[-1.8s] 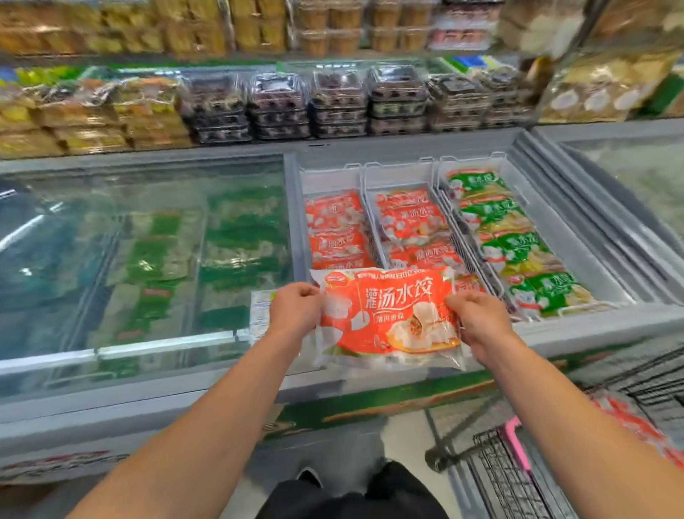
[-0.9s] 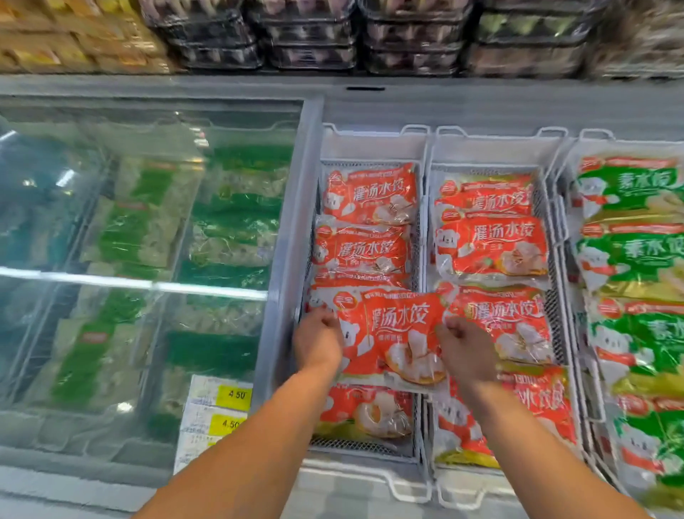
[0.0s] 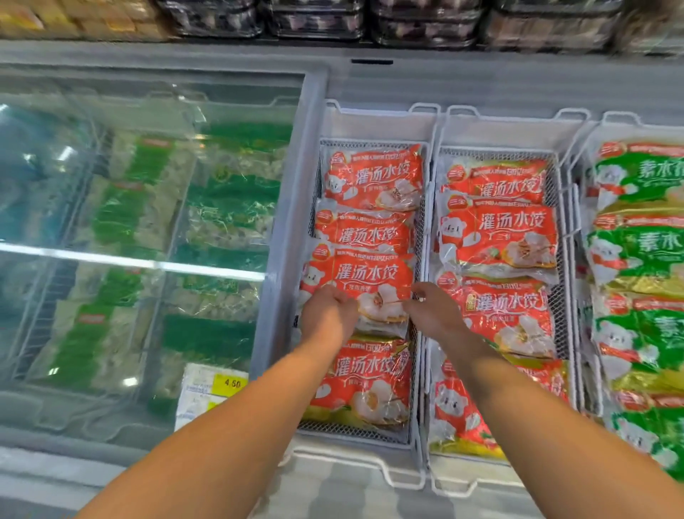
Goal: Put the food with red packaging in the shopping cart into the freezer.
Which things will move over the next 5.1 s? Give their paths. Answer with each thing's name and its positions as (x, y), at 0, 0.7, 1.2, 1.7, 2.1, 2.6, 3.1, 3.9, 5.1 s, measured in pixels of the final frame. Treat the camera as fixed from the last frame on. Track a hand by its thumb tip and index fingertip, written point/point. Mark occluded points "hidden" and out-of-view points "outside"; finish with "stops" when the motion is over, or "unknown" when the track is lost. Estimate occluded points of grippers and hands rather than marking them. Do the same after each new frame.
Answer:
red dumpling bag with clear edges: outside outside outside outside outside outside outside outside (478, 468)
left hand: (346, 297)/(346, 300) (395, 504)/(402, 469) outside outside outside outside outside outside (379, 448)/(382, 481)
right hand: (408, 298)/(409, 287) outside outside outside outside outside outside outside outside

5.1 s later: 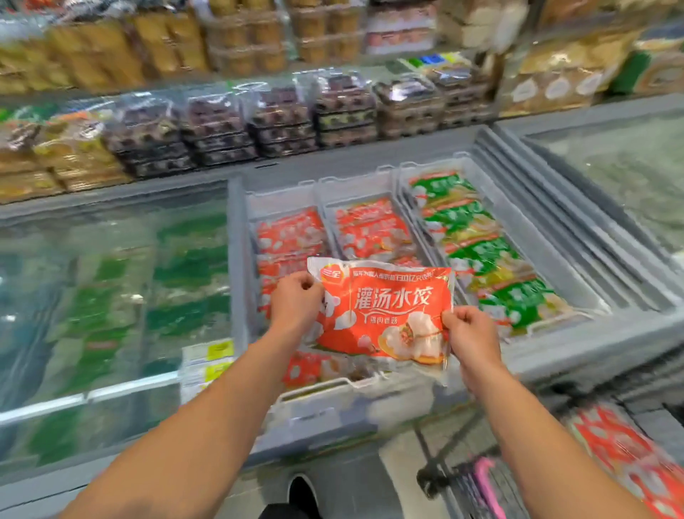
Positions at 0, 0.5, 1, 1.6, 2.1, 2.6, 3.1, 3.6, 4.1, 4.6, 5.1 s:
red dumpling bag with clear edges: (382, 312) (320, 303) (329, 279) (301, 267) (293, 268) (298, 261) stops
red dumpling bag with gold trim: (647, 455) (647, 455) (647, 455) (647, 455) (647, 455) (647, 455) (647, 455) (647, 455) (647, 455) (647, 455) outside
left hand: (313, 288)/(318, 298) (247, 296)/(245, 303) (278, 266)/(279, 268) (279, 238)/(275, 242) (293, 241)/(285, 244) (299, 243)/(292, 241) (400, 325)/(395, 324) (646, 489)/(631, 463) (674, 494)/(659, 477) (630, 485)/(620, 486) (628, 494)/(624, 493)
right hand: (439, 316)/(438, 324) (358, 277)/(358, 284) (357, 246)/(359, 250) (322, 236)/(324, 237) (318, 245)/(320, 244) (328, 249)/(331, 250) (441, 367)/(449, 360) outside outside outside outside

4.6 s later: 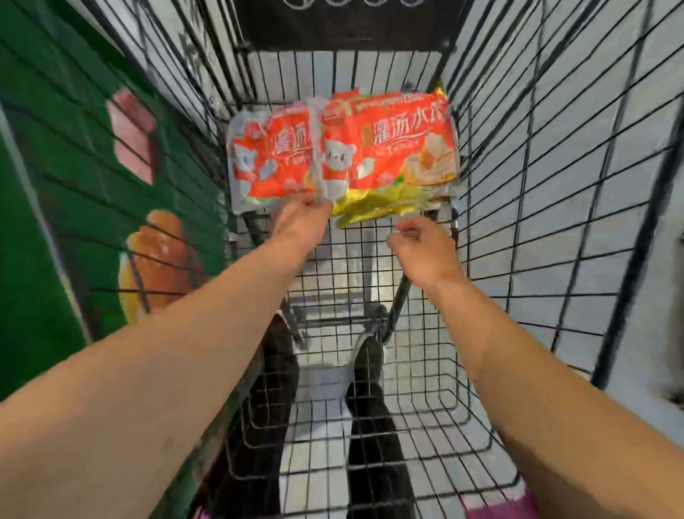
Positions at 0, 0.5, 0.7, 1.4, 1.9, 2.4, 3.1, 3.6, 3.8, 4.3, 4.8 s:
red dumpling bag with gold trim: (385, 155) (387, 154) (372, 170) (331, 238) (371, 246) (359, 351) hidden hidden hidden outside outside
left hand: (330, 204)/(330, 208) (342, 201)/(339, 207) (330, 240)/(330, 243) (264, 227)/(268, 233) (295, 260)/(299, 262) outside unknown
right hand: (393, 237)/(395, 227) (402, 236)/(404, 225) (403, 239)/(408, 229) (389, 247)/(387, 247) (452, 247)/(446, 248) (652, 279)/(602, 280) unknown

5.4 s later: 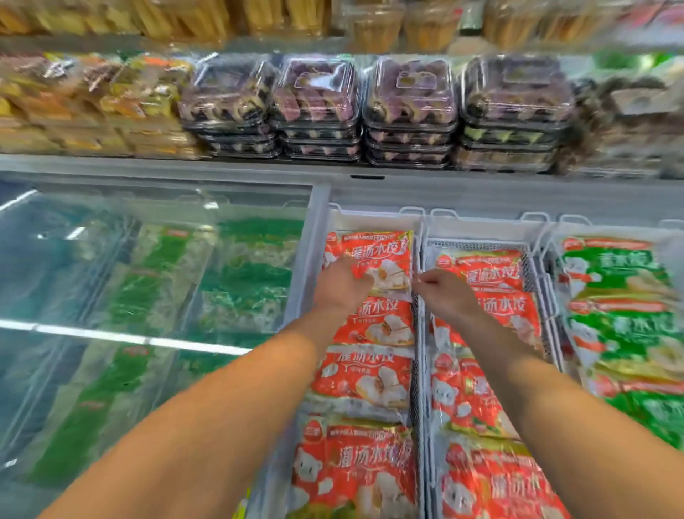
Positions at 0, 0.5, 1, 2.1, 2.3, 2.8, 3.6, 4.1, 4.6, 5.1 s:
left hand: (370, 277)/(360, 267) (338, 488)/(345, 464) outside outside outside outside outside outside outside outside
right hand: (415, 282)/(418, 280) (424, 503)/(427, 506) outside outside outside outside outside outside outside outside

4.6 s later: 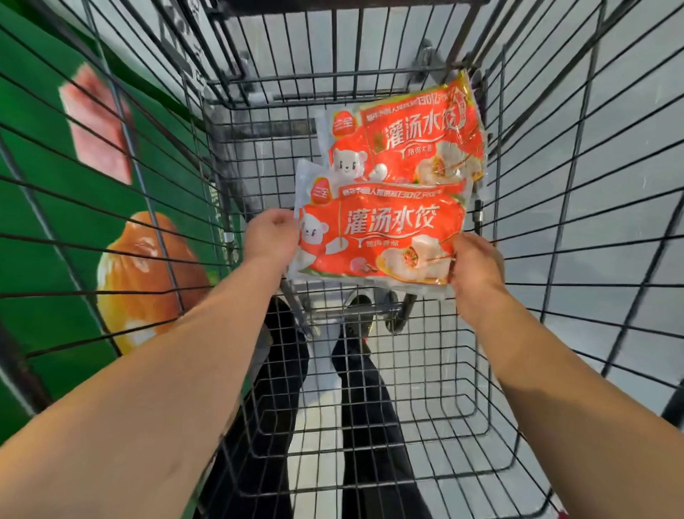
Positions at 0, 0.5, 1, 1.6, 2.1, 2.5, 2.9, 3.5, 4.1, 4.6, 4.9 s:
red dumpling bag with clear edges: (379, 230) (370, 255) (422, 390) hidden outside outside outside outside outside stops
left hand: (297, 224)/(305, 223) (279, 255)/(283, 259) (129, 457)/(133, 500) unknown
right hand: (442, 238)/(438, 242) (462, 253)/(451, 261) outside unknown

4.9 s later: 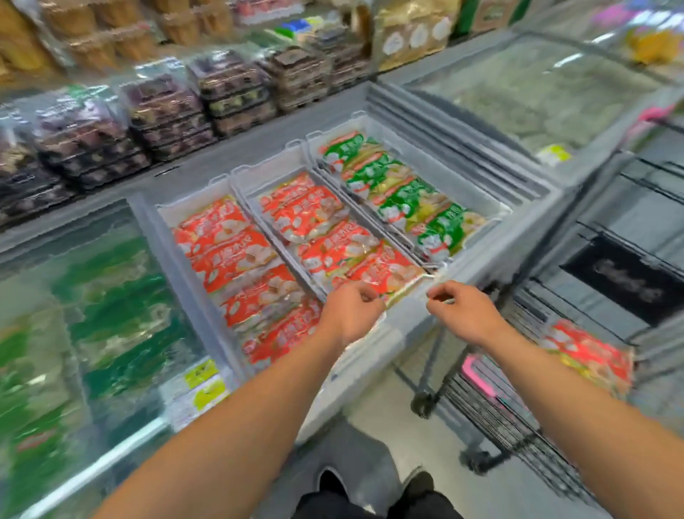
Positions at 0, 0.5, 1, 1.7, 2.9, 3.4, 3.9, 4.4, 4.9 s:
red dumpling bag with gold trim: (588, 356) (588, 356) (588, 356) (588, 356) (534, 340) (544, 372) (563, 363) (626, 340) (556, 295)
left hand: (380, 300)/(380, 303) (551, 337)/(546, 335) (592, 336)/(591, 338) (555, 349)/(546, 353) (506, 318)/(497, 321) (518, 340)/(519, 340) (533, 326)/(533, 329) (592, 289)/(589, 292) (498, 271)/(498, 279)
right hand: (428, 305)/(425, 301) (602, 373)/(598, 372) (641, 382)/(633, 380) (585, 377)/(586, 378) (583, 362)/(578, 364) (599, 394)/(588, 397) (628, 389)/(619, 387) outside (656, 304)/(642, 305)

